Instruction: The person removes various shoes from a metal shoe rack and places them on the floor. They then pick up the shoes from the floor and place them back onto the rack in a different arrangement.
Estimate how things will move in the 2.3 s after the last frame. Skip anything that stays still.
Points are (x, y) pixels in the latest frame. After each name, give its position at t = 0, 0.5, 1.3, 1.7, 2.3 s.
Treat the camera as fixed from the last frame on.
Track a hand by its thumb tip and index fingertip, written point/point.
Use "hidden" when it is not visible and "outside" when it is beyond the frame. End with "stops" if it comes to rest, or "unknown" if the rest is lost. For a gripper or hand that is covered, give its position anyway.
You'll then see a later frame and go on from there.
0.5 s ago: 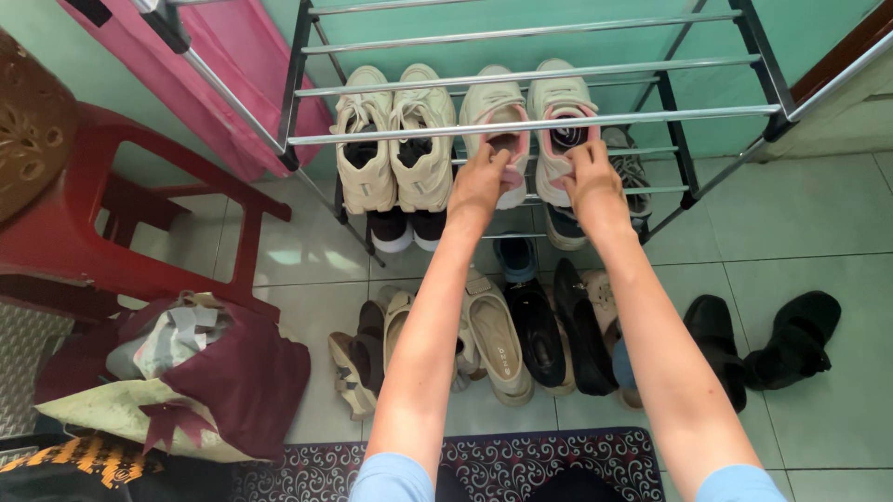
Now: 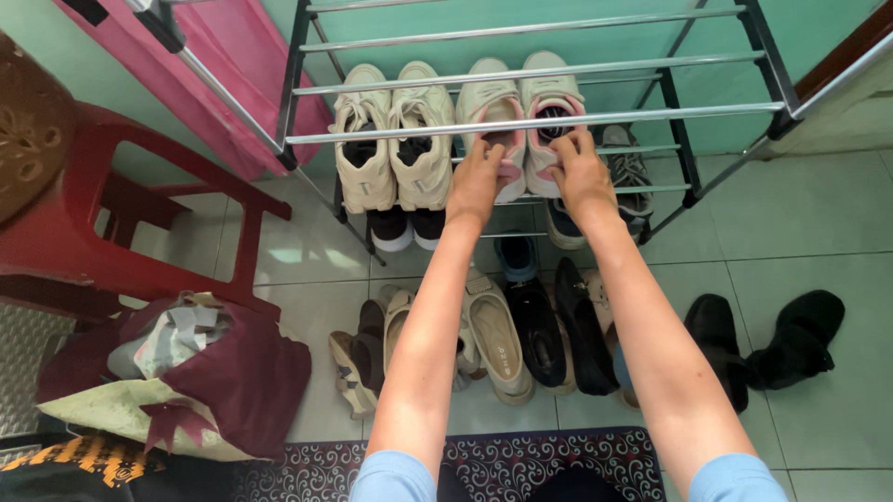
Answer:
white and pink sneaker: (491, 125) (493, 146) stops
white and pink sneaker: (553, 120) (554, 143) stops
left hand: (503, 180)/(502, 152) (498, 287)/(488, 244) (483, 400)/(475, 365) (458, 395)/(459, 366) (448, 396)/(459, 368)
right hand: (550, 171)/(552, 145) (538, 276)/(549, 244) (506, 383)/(506, 366) (503, 365)/(504, 345) (480, 348)/(474, 336)

